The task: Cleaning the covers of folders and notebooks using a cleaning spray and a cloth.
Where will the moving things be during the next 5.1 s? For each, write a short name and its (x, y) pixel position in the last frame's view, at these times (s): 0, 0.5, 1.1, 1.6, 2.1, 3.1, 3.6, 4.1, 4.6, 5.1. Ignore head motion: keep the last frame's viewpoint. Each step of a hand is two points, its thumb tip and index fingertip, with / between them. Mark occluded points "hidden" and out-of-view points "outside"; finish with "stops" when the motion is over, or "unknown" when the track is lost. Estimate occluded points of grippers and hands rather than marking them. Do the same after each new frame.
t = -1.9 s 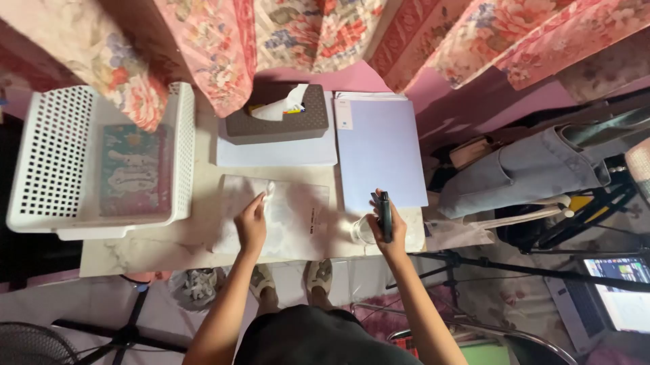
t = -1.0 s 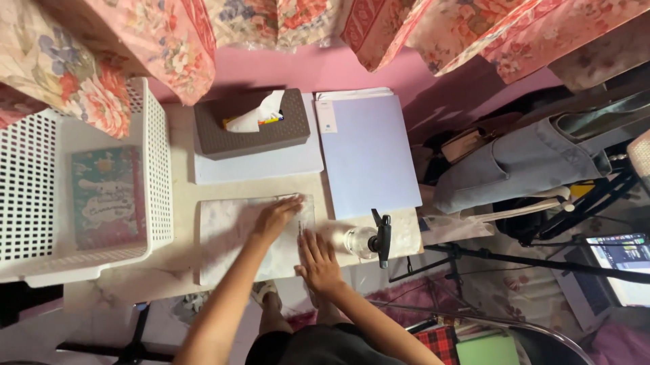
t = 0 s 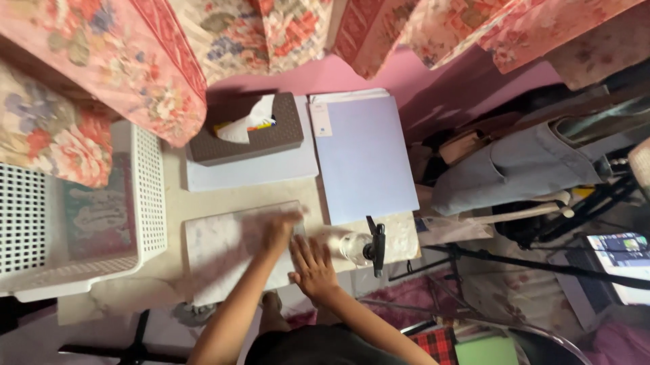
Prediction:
white marble-patterned notebook: (247, 251) (244, 256) (248, 251) (253, 253) (245, 265) (239, 276) (244, 278) (283, 232) (308, 300) (311, 245)
crumpled white tissue: (301, 212) (296, 223) (287, 208) (244, 205) (201, 237) (309, 188) (365, 249) (340, 264) (276, 202) (218, 201)
left hand: (301, 213)/(307, 212) (292, 230)/(298, 222) (289, 212)/(296, 210) (233, 220)/(244, 206) (202, 241)/(197, 237) (298, 207)/(307, 198) (362, 259)/(364, 255) (345, 268)/(323, 251) (254, 218)/(267, 213) (229, 211)/(216, 203)
right hand: (289, 272)/(292, 242) (288, 274)/(291, 245) (288, 273)/(294, 244) (290, 272)/(292, 243) (287, 241)/(290, 233) (326, 249)/(329, 237) (341, 235)/(338, 223) (356, 244)/(357, 230) (374, 241)/(380, 218) (369, 240)/(372, 216)

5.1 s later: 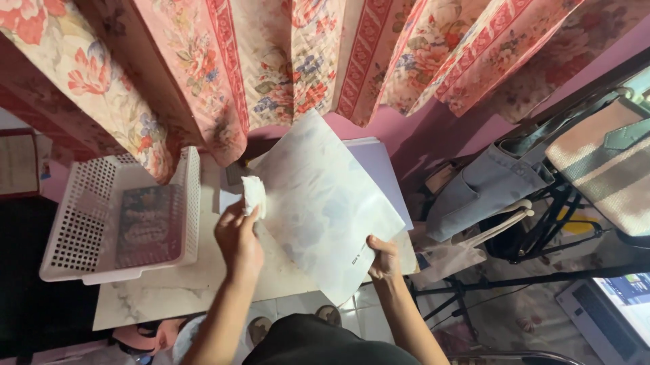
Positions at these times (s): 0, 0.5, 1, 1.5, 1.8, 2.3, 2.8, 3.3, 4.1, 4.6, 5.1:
white marble-patterned notebook: (321, 205) (306, 227) (323, 217) (333, 222) (340, 236) (336, 235) (311, 257) (304, 268) (309, 273) stops
clear spray bottle with black trigger: (369, 236) (369, 236) (369, 236) (369, 236) (369, 236) (369, 236) (369, 236) (362, 240) (332, 254) (335, 253) (315, 205)
crumpled white tissue: (253, 196) (264, 183) (315, 199) (362, 251) (263, 218) hidden hidden hidden (252, 279) (251, 279) (251, 270)
left hand: (260, 203)/(252, 197) (257, 188)/(261, 189) (307, 202)/(316, 203) (342, 258)/(367, 247) (254, 200)/(259, 197) (303, 215)/(291, 231) (277, 229)/(276, 227) (282, 247)/(269, 247) (257, 275)/(245, 268) stops
right hand: (365, 236)/(366, 218) (380, 236)/(353, 218) (356, 229)/(373, 188) (373, 230)/(391, 191) (384, 240)/(401, 195) (371, 240)/(382, 200) (340, 253)/(354, 230) (360, 240)/(378, 212) (316, 254)/(305, 242) (317, 252)/(310, 238) (302, 203)/(308, 194)

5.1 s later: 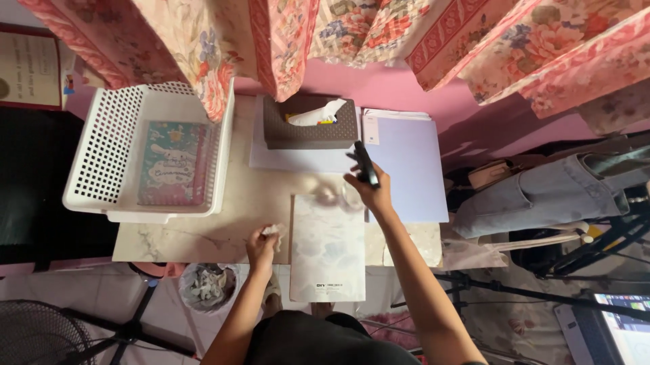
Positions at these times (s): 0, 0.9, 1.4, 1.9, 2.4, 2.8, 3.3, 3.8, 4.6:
white marble-patterned notebook: (328, 247) (321, 255) (343, 256) (381, 263) (425, 264) (441, 270) (429, 259) (422, 249) (425, 254)
clear spray bottle with black trigger: (359, 182) (341, 172) stops
crumpled white tissue: (272, 231) (291, 242) (312, 234) (391, 204) (443, 207) (464, 207) (439, 195) (426, 185) (425, 191)
left hand: (276, 234)/(270, 225) (294, 238)/(285, 232) (318, 234)/(313, 225) (386, 204)/(394, 207) (436, 206)/(437, 207) (460, 208)/(447, 210) (431, 193)/(433, 201) (415, 183)/(418, 189) (418, 188)/(420, 193)
right hand: (343, 176)/(352, 168) (341, 244)/(369, 235) (368, 244)/(379, 232) (413, 253)/(430, 241) (465, 259)/(482, 252) (482, 259)/(498, 254) (467, 242)/(481, 233) (460, 229)/(474, 221) (460, 227)/(478, 218)

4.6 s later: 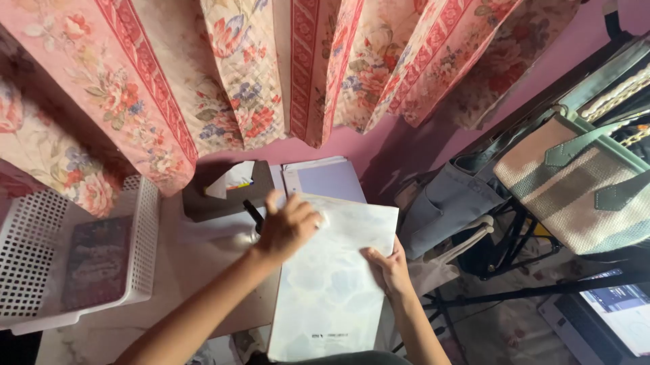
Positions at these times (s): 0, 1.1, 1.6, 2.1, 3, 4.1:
white marble-patterned notebook: (333, 277) (329, 271) (332, 267) (345, 256) (345, 263) (335, 264)
crumpled white tissue: (321, 219) (306, 197) (306, 197) (321, 191) (357, 211) (323, 231)
left hand: (315, 218)/(316, 222) (301, 193)/(297, 195) (299, 197)/(296, 199) (315, 190)/(321, 191) (350, 210)/(360, 213) (319, 235)/(325, 231)
right hand: (359, 242)/(373, 229) (362, 243)/(372, 233) (365, 239)/(377, 229) (382, 230)/(394, 218) (378, 235)/(388, 217) (393, 226)/(413, 192)

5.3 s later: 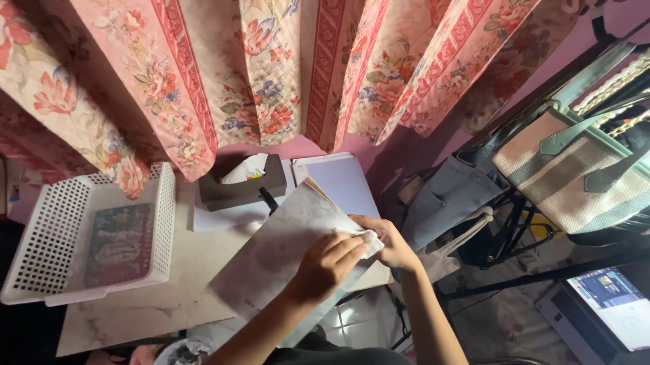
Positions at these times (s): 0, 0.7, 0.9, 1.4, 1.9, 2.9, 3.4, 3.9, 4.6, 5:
white marble-patterned notebook: (289, 264) (281, 271) (288, 278) (294, 272) (305, 279) (322, 257) (320, 255) (302, 251) (318, 251) (318, 258)
crumpled white tissue: (366, 241) (351, 243) (318, 208) (346, 245) (312, 226) (293, 217) (297, 218) (351, 242) (290, 209) (307, 221)
left hand: (362, 246)/(368, 240) (345, 250)/(349, 253) (321, 214)/(328, 215) (337, 244)/(348, 244) (315, 239)/(313, 229) (285, 223)/(291, 225) (287, 221)/(294, 219) (334, 239)/(344, 229) (278, 211)/(281, 206) (291, 224)/(301, 220)
right hand: (361, 245)/(342, 224) (345, 253)/(333, 234) (343, 254)/(334, 231) (357, 261)/(349, 238) (358, 255)/(352, 234) (362, 252)/(372, 240) (368, 254)/(371, 237) (358, 247)/(364, 235) (363, 255)/(367, 239) (367, 258)/(371, 243)

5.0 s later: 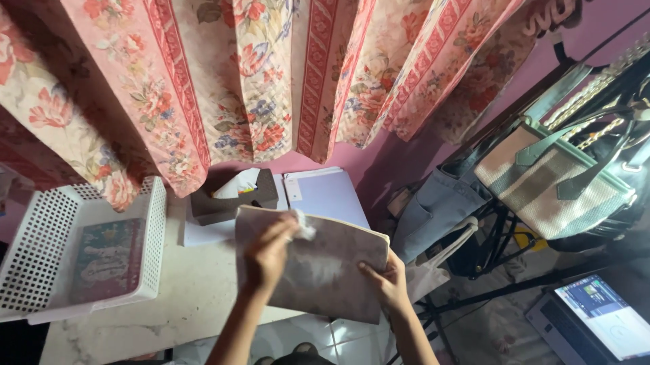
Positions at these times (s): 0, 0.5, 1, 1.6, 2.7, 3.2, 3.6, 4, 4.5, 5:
white marble-patterned notebook: (313, 264) (326, 270) (320, 253) (329, 270) (336, 232) (336, 221) stops
crumpled white tissue: (302, 226) hidden hidden hidden hidden (309, 261) (277, 276) (230, 282) (211, 304) (228, 281)
left hand: (286, 230)/(295, 226) (234, 239)/(251, 235) (272, 253)/(271, 243) (285, 265)/(281, 282) (316, 268)/(312, 265) (306, 260)/(300, 256) (275, 275)/(254, 257) (224, 281)/(217, 277) (179, 285)/(208, 277) (230, 285)/(231, 281)
right hand: (360, 263)/(364, 249) (377, 260)/(381, 238) (362, 264)/(366, 234) (362, 266)/(363, 264) (356, 244)/(359, 229) (322, 268)/(320, 251) (283, 269)/(285, 265) (235, 271)/(237, 263) (225, 287)/(230, 292) (225, 278)/(219, 257)

